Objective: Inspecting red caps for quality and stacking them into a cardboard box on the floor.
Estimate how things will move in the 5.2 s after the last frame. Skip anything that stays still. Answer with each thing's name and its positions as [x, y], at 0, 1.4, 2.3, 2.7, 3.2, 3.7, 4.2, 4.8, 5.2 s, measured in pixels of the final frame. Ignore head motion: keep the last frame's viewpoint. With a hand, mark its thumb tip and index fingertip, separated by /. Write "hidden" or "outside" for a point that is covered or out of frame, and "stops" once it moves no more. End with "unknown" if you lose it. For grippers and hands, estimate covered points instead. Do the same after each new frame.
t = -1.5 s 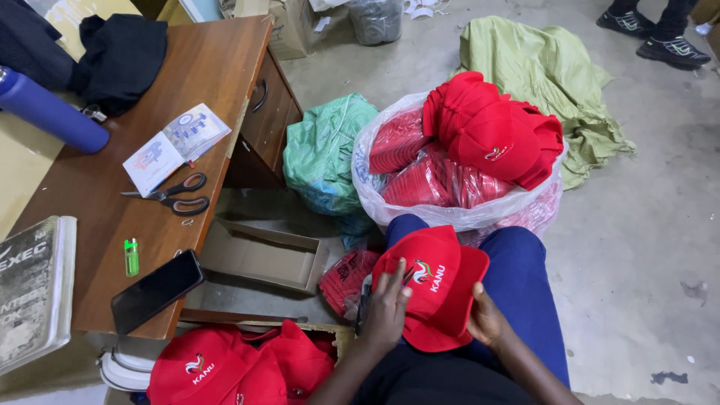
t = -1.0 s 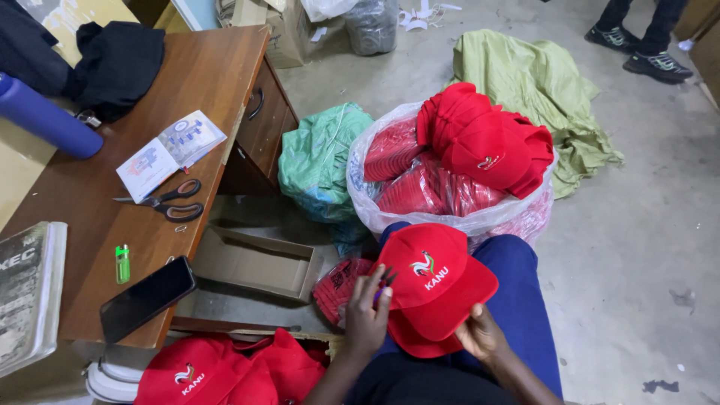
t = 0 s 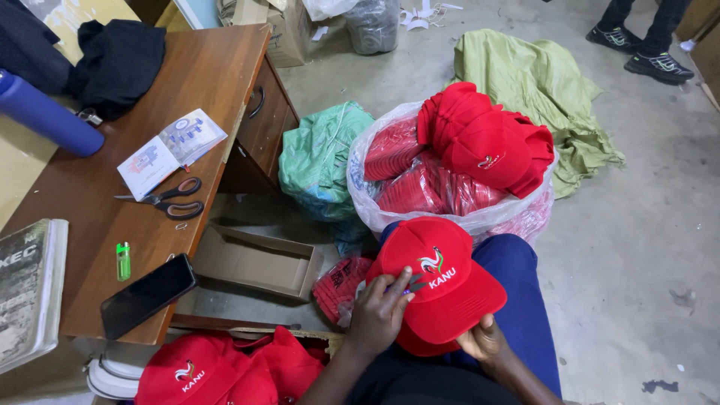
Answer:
red KANU cap: [439, 277] [434, 287] stops
purple thread snips: [408, 287] [416, 296] stops
left hand: [408, 296]/[408, 269] [408, 309]/[419, 287] [403, 307]/[419, 289] [410, 309]/[419, 288] [423, 307]/[420, 286] [421, 309]/[421, 288] [416, 304]/[418, 294] [418, 303]/[416, 283] [416, 305]/[417, 287]
right hand: [488, 319]/[469, 296] [473, 302]/[449, 283] [464, 299]/[443, 284] [466, 309]/[446, 281] [466, 317]/[449, 285] [460, 323]/[445, 287] [457, 322]/[442, 289] stops

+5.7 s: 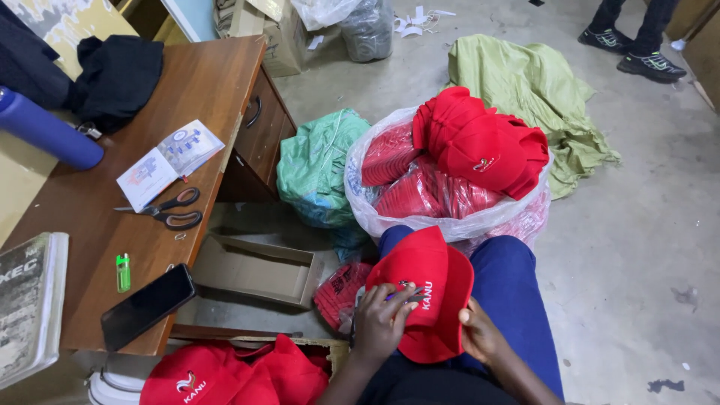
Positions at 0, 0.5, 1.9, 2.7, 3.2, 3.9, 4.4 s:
red KANU cap: [425, 286] [427, 288] [427, 286] [432, 289] [429, 287] [413, 299] [403, 323]
purple thread snips: [407, 296] [408, 299] [404, 296] [404, 295] [406, 296] [374, 331] [341, 367]
left hand: [412, 306]/[414, 285] [413, 307]/[417, 290] [409, 304]/[412, 286] [408, 304]/[410, 289] [407, 302]/[412, 287] [353, 263]/[362, 255] [367, 338]/[361, 338]
right hand: [460, 313]/[441, 290] [454, 317]/[440, 294] [449, 312]/[437, 294] [452, 314]/[437, 292] [451, 317]/[437, 291] [451, 364]/[434, 332] [419, 329]/[410, 291]

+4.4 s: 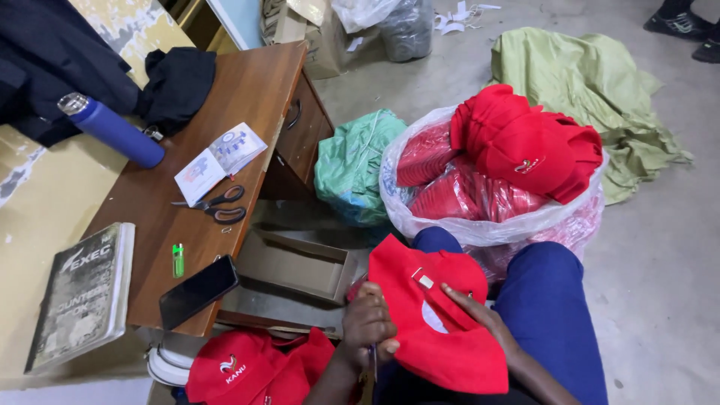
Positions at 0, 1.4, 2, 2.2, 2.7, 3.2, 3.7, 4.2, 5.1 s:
red KANU cap: [433, 315] [322, 344] stops
red KANU cap: hidden [448, 305] [436, 325] [441, 315] [462, 283] [468, 269] [477, 293] [476, 285] [473, 288]
purple thread snips: [374, 360] [408, 279] [403, 281] [402, 281] [397, 283] [401, 290] [413, 291] [411, 291] [413, 299]
left hand: [400, 334]/[394, 334] [405, 284]/[412, 275] [411, 281]/[408, 290] [407, 275]/[406, 280] [403, 268]/[402, 254] [408, 278]/[410, 260] [422, 281]/[432, 270] [420, 283]/[422, 267] [417, 289]/[413, 274]
right hand: [453, 330]/[445, 292] [489, 369]/[468, 331] [473, 355]/[458, 341] [473, 345]/[466, 329] [514, 307]/[499, 294] [523, 305]/[486, 287] [486, 357]/[457, 336] [550, 355]/[519, 335] [553, 292]/[508, 277]

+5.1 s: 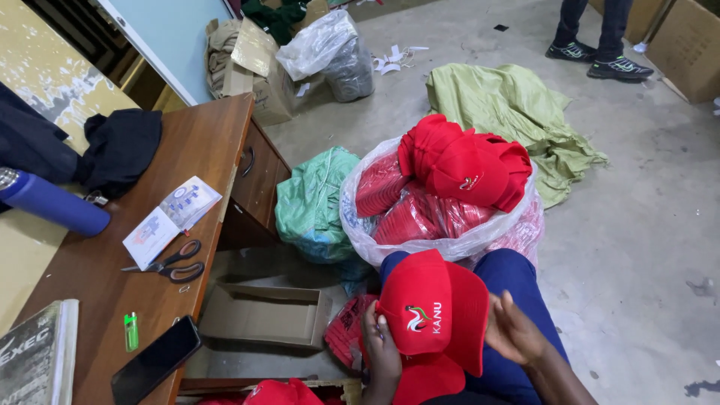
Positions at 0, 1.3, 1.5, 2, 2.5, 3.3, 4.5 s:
red KANU cap: [432, 308] [415, 327] [415, 326] [415, 331] [415, 333] [422, 342] [422, 340]
purple thread snips: [379, 331] [404, 339] [403, 338] [406, 338] [409, 342] [418, 348] [419, 349]
left hand: [381, 319]/[376, 304] [407, 346]/[413, 324] [406, 347]/[412, 324] [406, 347]/[414, 324] [408, 348]/[414, 327] [419, 358]/[417, 337] [417, 358]/[421, 341]
right hand: [500, 299]/[461, 292] [449, 339]/[434, 310] [449, 340]/[434, 312] [448, 342]/[433, 314] [449, 347]/[432, 316] [456, 313]/[442, 314] [455, 315]/[436, 311]

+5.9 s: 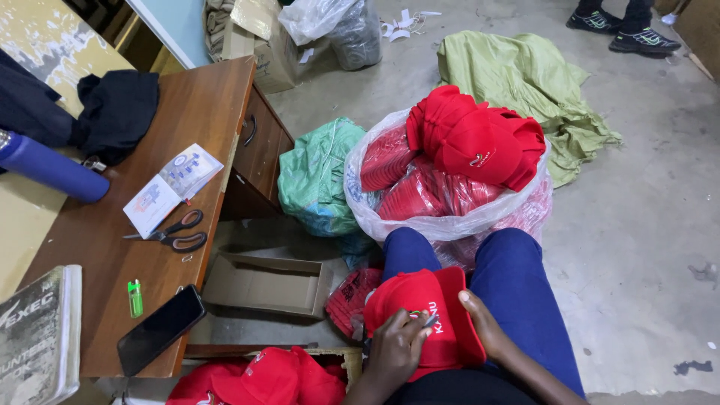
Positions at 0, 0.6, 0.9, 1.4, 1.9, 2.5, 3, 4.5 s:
right hand: [463, 294]/[442, 288] [465, 293]/[444, 293] [463, 291]/[443, 291] [461, 293]/[440, 294] [459, 294]/[444, 290] [458, 294]/[443, 289] [457, 297]/[433, 301] [452, 307]/[439, 293]

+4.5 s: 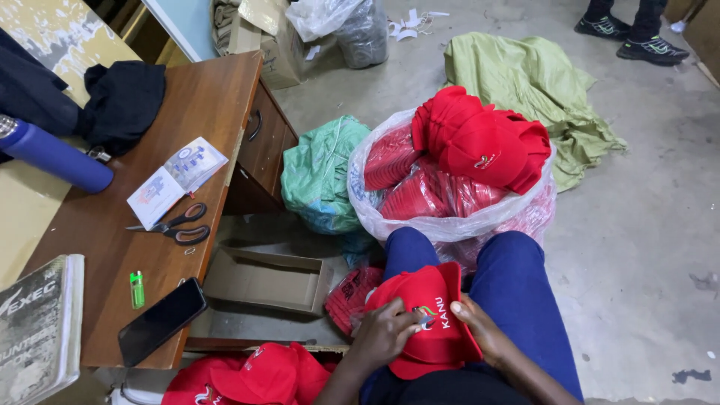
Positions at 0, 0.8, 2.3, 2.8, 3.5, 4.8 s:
red KANU cap: [425, 312] [426, 313] [439, 298] [440, 298] [438, 298] [443, 271]
purple thread snips: [422, 321] [421, 323] [405, 326] [406, 323] [404, 320] [432, 341]
left hand: [414, 328]/[421, 319] [415, 330]/[419, 318] [417, 326]/[418, 306] [418, 326]/[421, 305] [410, 322]/[414, 304] [433, 346]/[434, 306]
right hand: [455, 307]/[442, 293] [457, 311]/[443, 293] [472, 338]/[457, 288] [471, 337]/[460, 291] [469, 344]/[455, 293] [459, 336]/[448, 326]

